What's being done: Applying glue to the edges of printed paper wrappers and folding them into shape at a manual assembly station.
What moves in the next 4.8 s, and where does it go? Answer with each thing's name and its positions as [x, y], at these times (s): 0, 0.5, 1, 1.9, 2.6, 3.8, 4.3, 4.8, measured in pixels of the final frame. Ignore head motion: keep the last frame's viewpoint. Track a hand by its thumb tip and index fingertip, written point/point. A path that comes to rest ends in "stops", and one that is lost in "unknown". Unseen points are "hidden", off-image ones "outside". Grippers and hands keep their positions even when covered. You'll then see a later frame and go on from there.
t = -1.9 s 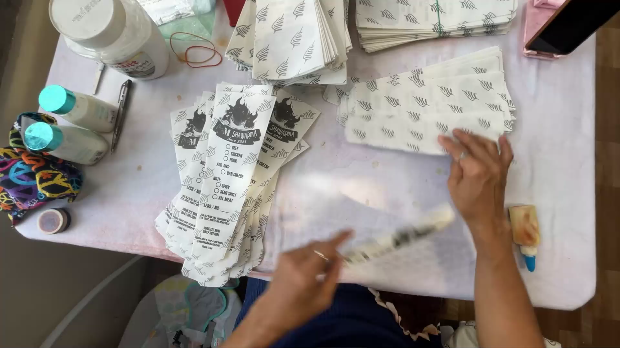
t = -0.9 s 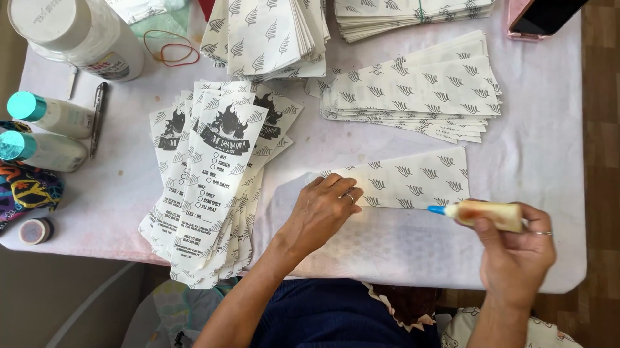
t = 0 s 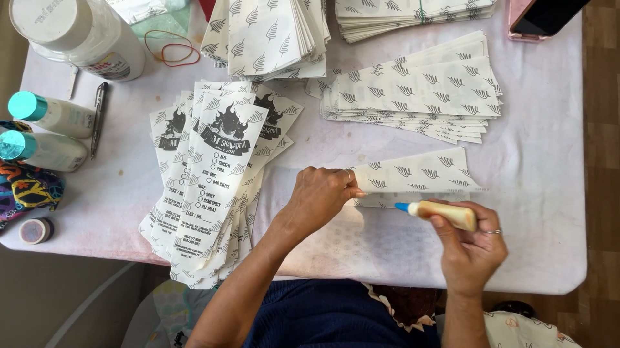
glue bottle with blue tip: [441, 214] [522, 222] [475, 211] [525, 205] stops
printed paper wrapper: [399, 176] [398, 182] [398, 182] [397, 184] [391, 183] [390, 186] [390, 194] [413, 95]
printed paper wrapper: [219, 179] [219, 179] [219, 179] [219, 179] [219, 179] [219, 179] [219, 179] [323, 203]
left hand: [363, 192]/[346, 191] [359, 181]/[344, 180] [357, 176]/[345, 176] [334, 204]/[353, 200] [346, 208]/[353, 203] [310, 207]/[297, 178] [394, 267]/[375, 192] [289, 227]/[282, 199]
right hand: [434, 216]/[456, 206] [522, 216]/[547, 220] [470, 210]/[490, 205] [533, 197]/[540, 182] [443, 208]/[443, 205] [428, 209]/[459, 153] [448, 163]/[465, 148] [437, 129]/[425, 96]

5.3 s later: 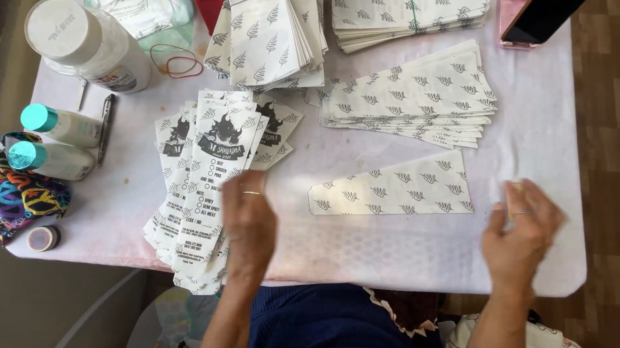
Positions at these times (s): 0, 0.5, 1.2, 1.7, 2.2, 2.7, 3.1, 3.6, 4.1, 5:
glue bottle with blue tip: [518, 196] [512, 213] [535, 222] [447, 209] [372, 208] [493, 204] [500, 189] [519, 175] stops
printed paper wrapper: [395, 188] [393, 188] [400, 186] [397, 187] [402, 186] [393, 189] [393, 186] [395, 186] [355, 179] [406, 106]
printed paper wrapper: [215, 177] [215, 177] [215, 177] [215, 177] [215, 177] [215, 177] [215, 177] [215, 177] [215, 177] [249, 193]
left hand: [246, 199]/[259, 198] [362, 207]/[363, 201] [358, 184]/[350, 190] [355, 178]/[351, 183] [355, 178]/[352, 180] [388, 236]/[388, 199] [392, 240]/[389, 198] [373, 249]/[373, 206] [373, 235]/[350, 185] [230, 210]/[230, 225]
right hand: [504, 205]/[508, 184] [505, 219]/[522, 207] [535, 215]/[556, 220] [433, 210]/[454, 203] [375, 212]/[391, 201] [473, 206]/[479, 191] [467, 214]/[471, 193] [443, 241]/[460, 199] [396, 199]/[406, 168] [437, 134]/[414, 117]

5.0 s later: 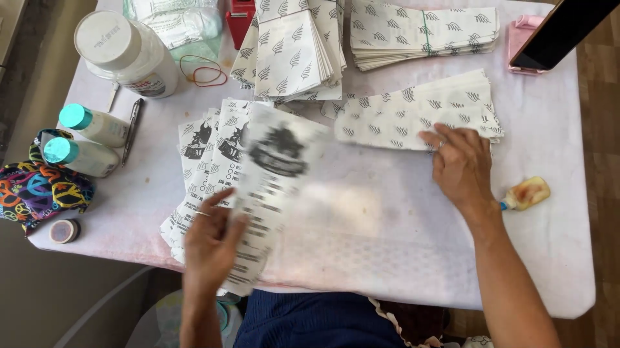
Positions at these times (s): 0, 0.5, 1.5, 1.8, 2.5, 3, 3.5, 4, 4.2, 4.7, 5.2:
glue bottle with blue tip: [525, 194] [521, 194] [435, 219] [519, 233] [384, 216] [492, 219] [524, 237] stops
printed paper wrapper: [415, 124] [421, 111] stops
printed paper wrapper: [263, 198] [389, 199] [396, 196] [399, 198] [402, 197] [393, 200] [387, 199] [386, 198] [386, 198] [390, 197] [393, 197]
left hand: [243, 214]/[242, 228] [308, 200]/[311, 187] [353, 190]/[349, 190] [351, 187]/[346, 191] [351, 180]/[347, 182] [352, 215]/[352, 204] [323, 222]/[330, 217] [327, 218]/[331, 217] [328, 218]/[332, 215] [363, 223]/[359, 217] [350, 206]/[345, 184]
right hand: [444, 151]/[422, 135] [521, 197]/[535, 196] [422, 219]/[440, 211] [516, 225]/[526, 231] [369, 217]/[385, 212] [500, 210]/[519, 207] [435, 229]/[430, 221] [433, 222]/[429, 221] [433, 223]/[428, 219] [391, 213]/[405, 218] [408, 221]/[440, 169]

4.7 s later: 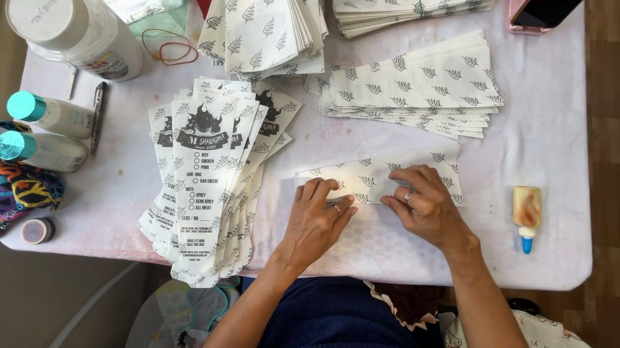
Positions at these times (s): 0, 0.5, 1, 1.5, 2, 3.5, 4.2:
glue bottle with blue tip: [527, 214] [527, 214] [527, 214] [527, 214] [527, 214] [520, 215] [438, 208]
printed paper wrapper: [382, 179] [385, 179] [376, 179] [377, 181] [379, 181] [411, 84] [411, 84]
printed paper wrapper: [200, 177] [200, 177] [200, 177] [200, 177] [200, 177] [398, 183] [400, 179]
left hand: [354, 208]/[350, 202] [339, 191]/[334, 168] [353, 189]/[344, 163] [341, 199]/[350, 169] [348, 202]/[351, 170] [349, 201]/[355, 185] [346, 173]/[340, 176]
right hand: [383, 195]/[398, 200] [401, 203]/[434, 147] [400, 204]/[438, 145] [381, 188]/[372, 160] [432, 224]/[419, 194] [509, 214]/[530, 204] [425, 210]/[444, 200]

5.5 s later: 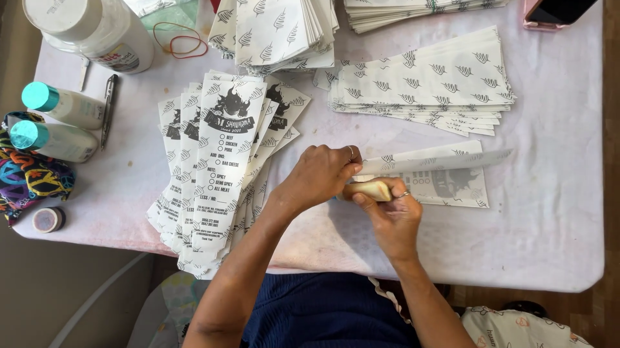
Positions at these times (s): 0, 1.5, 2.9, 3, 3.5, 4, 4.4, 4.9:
glue bottle with blue tip: [366, 190] [542, 214] stops
printed paper wrapper: [417, 176] [405, 176] [403, 174] [405, 174] [392, 180] [398, 185] [423, 85] [425, 79]
printed paper wrapper: [221, 162] [221, 162] [221, 162] [221, 162] [221, 162] [221, 162] [382, 241] [410, 175]
left hand: [358, 166]/[351, 167] [367, 217]/[375, 198] [387, 183]/[378, 155] [388, 182]/[378, 155] [318, 200]/[310, 173] [409, 259]/[391, 188] [360, 254]/[368, 231] [203, 177]/[202, 153]
right hand: [359, 195]/[375, 187] [443, 223]/[439, 203] [469, 162]/[470, 143] [490, 158]/[495, 142] [411, 193]/[436, 146] [465, 158]/[502, 148] [454, 120]/[437, 83] [460, 217]/[442, 174]

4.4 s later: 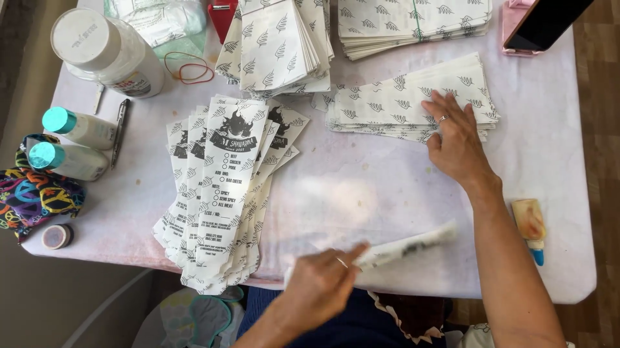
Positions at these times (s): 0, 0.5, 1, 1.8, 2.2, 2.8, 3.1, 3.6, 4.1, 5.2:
glue bottle with blue tip: [530, 225] [530, 225] [546, 227] [539, 223] [500, 217] [371, 199] [529, 213] [530, 223] stops
printed paper wrapper: [378, 253] [403, 190] [406, 186] [408, 187] [409, 187] [412, 188] [403, 188] stops
left hand: [357, 266]/[364, 243] [208, 193]/[207, 171] [361, 210]/[364, 193] [357, 180]/[351, 182] [356, 177]/[350, 180] [358, 176]/[355, 177] [359, 207]/[360, 207] [354, 208]/[358, 209] [344, 211]/[370, 207] [343, 203]/[344, 179]
right hand: [443, 138]/[425, 104] [452, 229]/[433, 189] [541, 219]/[560, 218] [542, 221]/[556, 230] [500, 217]/[521, 213] [365, 206]/[375, 194] [548, 203]/[558, 197] [454, 213]/[452, 210] [457, 211]/[452, 210] [427, 211]/[445, 154]

